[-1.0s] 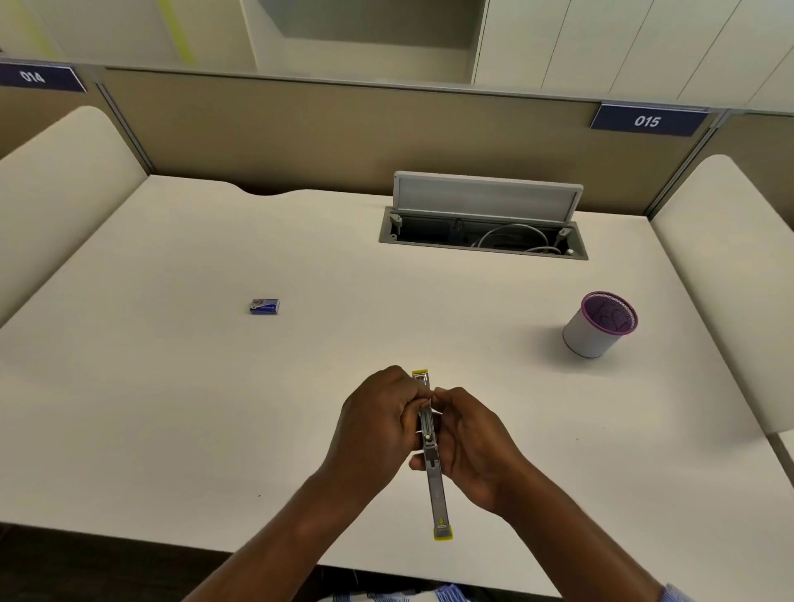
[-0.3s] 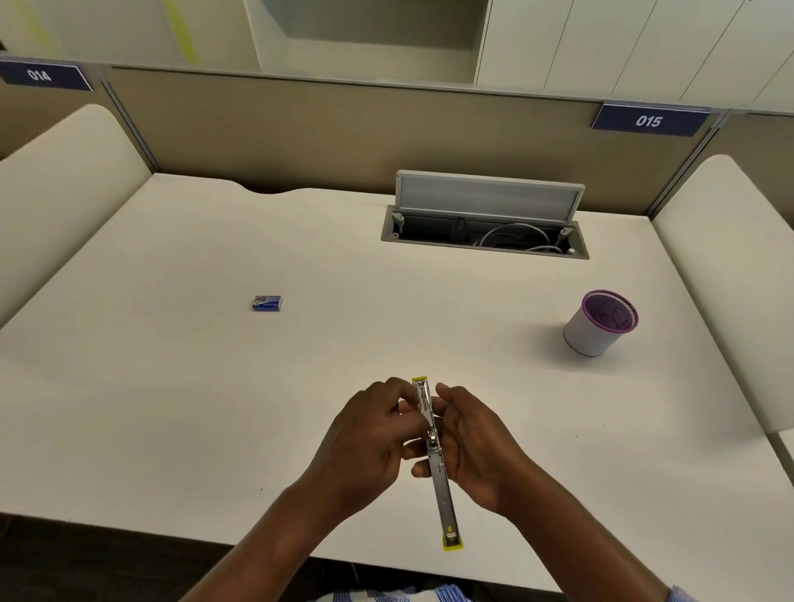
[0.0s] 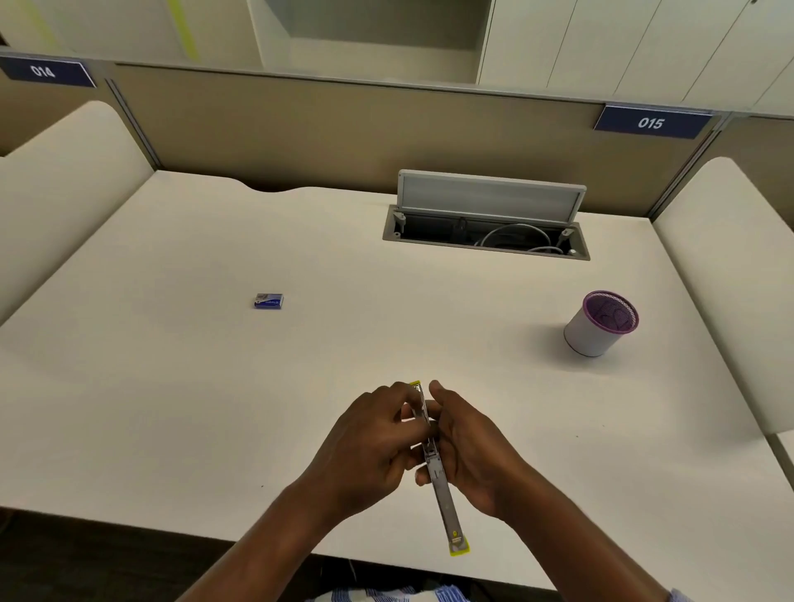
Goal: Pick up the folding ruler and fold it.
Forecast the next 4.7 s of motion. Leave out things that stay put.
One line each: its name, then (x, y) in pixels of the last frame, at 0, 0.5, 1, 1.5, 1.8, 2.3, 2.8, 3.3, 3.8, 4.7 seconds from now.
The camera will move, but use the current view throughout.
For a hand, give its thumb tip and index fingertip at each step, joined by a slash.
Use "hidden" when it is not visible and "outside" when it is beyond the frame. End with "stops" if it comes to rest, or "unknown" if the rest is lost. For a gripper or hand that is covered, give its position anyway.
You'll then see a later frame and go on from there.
silver stapler with yellow tips: (434, 458) (432, 462) (430, 464) (434, 474) (436, 471) (432, 455) (427, 433) (424, 407) (433, 396) (467, 370)
left hand: (403, 436)/(431, 440) (403, 452)/(419, 418) (431, 454)/(416, 413) (420, 437)/(408, 406) (411, 422)/(412, 402) (390, 454)/(398, 382) (445, 464)/(398, 364) (433, 422)/(413, 364) (441, 410)/(426, 355) (424, 406)/(394, 353)
right hand: (425, 385)/(392, 418) (422, 386)/(392, 420) (421, 386)/(388, 415) (419, 394)/(392, 430) (422, 394)/(395, 432) (434, 387)/(394, 418) (437, 373)/(389, 407) (431, 369)/(390, 400) (438, 364)/(408, 400) (452, 375)/(466, 369)

